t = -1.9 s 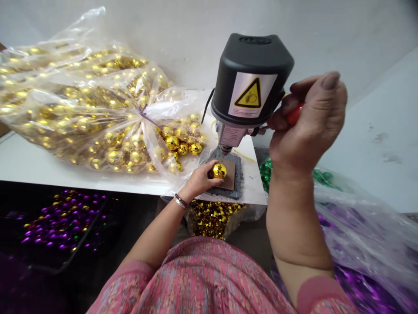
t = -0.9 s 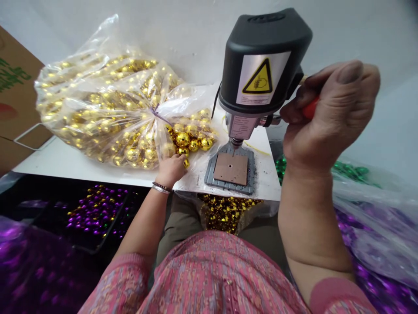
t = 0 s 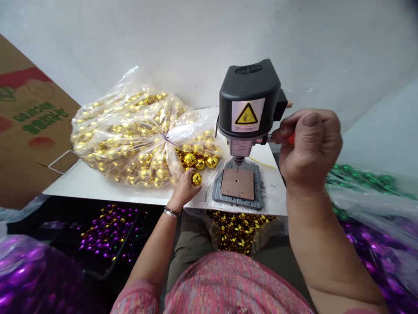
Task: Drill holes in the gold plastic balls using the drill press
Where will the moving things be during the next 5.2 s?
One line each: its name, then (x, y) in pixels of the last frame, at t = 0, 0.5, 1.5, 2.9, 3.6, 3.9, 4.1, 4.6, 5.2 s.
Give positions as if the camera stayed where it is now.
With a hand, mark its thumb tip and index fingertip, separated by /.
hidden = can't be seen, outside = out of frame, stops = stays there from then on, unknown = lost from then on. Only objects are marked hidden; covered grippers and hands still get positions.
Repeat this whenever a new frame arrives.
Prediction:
drill press lever with red knob: (291, 139) (290, 141) (293, 110) (288, 155) (278, 175) (276, 179) (294, 142) (291, 128) (292, 131)
gold plastic ball: (197, 179) (201, 178) (229, 174) (238, 175) (239, 176) (239, 176) (239, 176) (236, 233) hidden
left hand: (199, 184)/(196, 171) (200, 179)/(203, 174) (234, 175)/(228, 171) (242, 183)/(239, 169) (243, 185)/(239, 169) (243, 185)/(238, 169) (242, 185)/(238, 170) (231, 215)/(236, 197) (217, 164)/(212, 157)
right hand: (310, 116)/(283, 123) (311, 119)/(283, 125) (307, 74)/(287, 97) (290, 137)/(277, 133) (291, 160)/(278, 155) (290, 164)/(275, 160) (318, 112)/(300, 120) (312, 86)/(286, 113) (318, 99)/(286, 116)

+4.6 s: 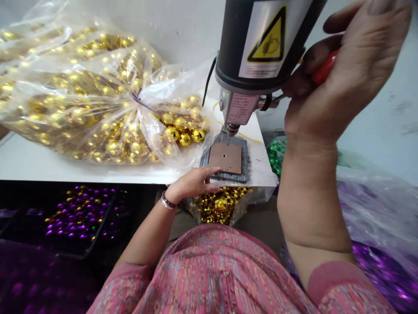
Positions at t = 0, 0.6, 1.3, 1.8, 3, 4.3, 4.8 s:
drill press lever with red knob: (325, 69) (326, 75) (321, 84) (321, 40) (309, 108) (301, 121) (322, 74)
gold plastic ball: hidden hidden (204, 150) (218, 149) (227, 150) (227, 151) (224, 200)
left hand: (218, 189)/(223, 172) (203, 138)/(198, 130) (207, 148)/(203, 141) (221, 155)/(215, 143) (230, 159)/(229, 146) (230, 161)/(229, 150) (223, 197)/(228, 173)
right hand: outside/(326, 42) outside/(321, 50) (382, 18)/(319, 57) outside/(331, 4) (326, 59)/(312, 56) (330, 84)/(310, 84) (371, 15)/(325, 31)

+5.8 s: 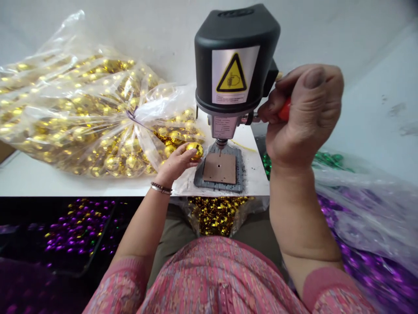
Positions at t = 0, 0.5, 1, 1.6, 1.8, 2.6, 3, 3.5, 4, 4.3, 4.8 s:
drill press lever with red knob: (285, 111) (288, 57) (286, 57) (274, 143) (265, 152) (265, 159) (291, 71) (290, 75) (291, 75) (288, 58) (288, 58)
gold plastic ball: (195, 151) (212, 159) (219, 162) (221, 161) (221, 161) (221, 162) (221, 186) hidden hidden hidden hidden
gold plastic ball: hidden hidden hidden hidden hidden hidden hidden (184, 156) (197, 158) (208, 160) (215, 160)
left hand: (197, 150)/(197, 146) (216, 161)/(212, 153) (223, 168)/(219, 153) (224, 170)/(222, 154) (224, 170)/(223, 156) (225, 170)/(223, 158) (222, 199)/(225, 177) (182, 162)/(187, 155) (201, 164)/(199, 154) (209, 161)/(210, 156) (219, 163)/(217, 156)
right hand: (314, 72)/(276, 89) outside/(284, 34) outside/(282, 35) (290, 109)/(264, 118) (280, 131)/(259, 132) (287, 137)/(265, 142) (323, 1)/(291, 40) (322, 3)/(289, 48) (319, 16)/(293, 50) outside/(285, 36) outside/(285, 38)

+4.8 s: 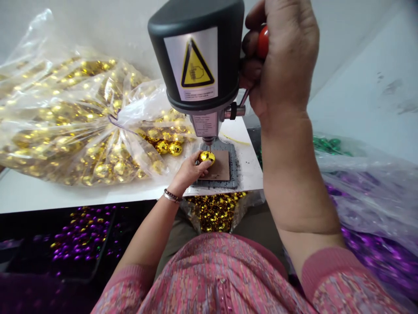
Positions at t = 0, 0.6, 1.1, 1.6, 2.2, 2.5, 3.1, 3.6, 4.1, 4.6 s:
drill press lever with red knob: (263, 42) (266, 65) (246, 150) (245, 157) (259, 102) (264, 82) (258, 91) (260, 101) (259, 106) (264, 57)
gold plastic ball: (207, 158) (213, 159) (213, 158) (213, 158) (213, 161) (209, 179) hidden hidden hidden hidden
gold plastic ball: hidden hidden hidden hidden hidden hidden (174, 150) (179, 150) (190, 160) (206, 158)
left hand: (211, 161)/(209, 154) (217, 165)/(213, 151) (217, 166)/(215, 154) (218, 166)/(216, 155) (216, 170)/(215, 155) (211, 190)/(212, 168) (172, 151)/(171, 143) (182, 156)/(177, 146) (194, 166)/(194, 156) (211, 162)/(207, 153)
right hand: outside/(257, 19) outside/(258, 39) (261, 129)/(238, 130) (260, 143)/(242, 141) (297, 40)/(256, 72) (297, 5)/(257, 56) (292, 37)/(245, 61) (286, 54)/(250, 83) (282, 63)/(251, 87) unknown

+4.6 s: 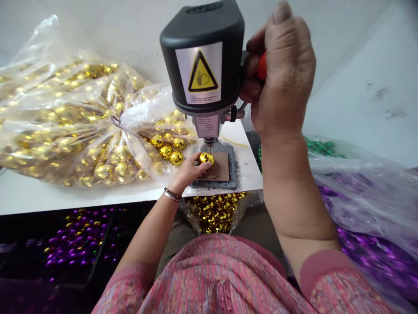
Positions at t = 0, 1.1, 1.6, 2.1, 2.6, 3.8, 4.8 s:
drill press lever with red knob: (263, 66) (249, 146) (244, 156) (254, 123) (258, 113) (261, 89) (263, 53)
gold plastic ball: (206, 159) (214, 160) (213, 159) (212, 162) (213, 197) hidden hidden
gold plastic ball: hidden hidden hidden hidden hidden (197, 159) (213, 160)
left hand: (211, 162)/(207, 154) (216, 168)/(212, 151) (216, 168)/(214, 153) (216, 171)/(212, 154) (213, 206)/(213, 183) (199, 156)/(198, 157) (217, 167)/(211, 152)

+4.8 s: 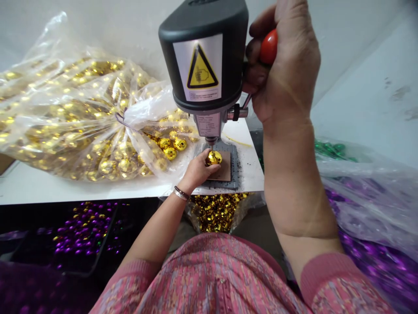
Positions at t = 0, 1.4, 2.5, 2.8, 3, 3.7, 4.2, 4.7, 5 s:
drill press lever with red knob: (268, 47) (245, 156) (259, 104) (260, 107) (264, 94) (268, 47) (269, 49) (254, 115) (247, 150)
gold plastic ball: hidden hidden hidden (184, 156) (193, 160) (208, 156) (214, 158) stops
left hand: (218, 166)/(213, 150) (219, 167)/(214, 151) (175, 152)/(170, 151) (188, 162)/(182, 148) (192, 161)/(195, 153) (213, 159)/(208, 156) (218, 166)/(213, 153) stops
right hand: outside/(259, 31) (258, 139)/(242, 141) (289, 55)/(248, 87) (283, 61)/(252, 91) (286, 35)/(255, 79) outside/(260, 33) outside/(261, 35) unknown

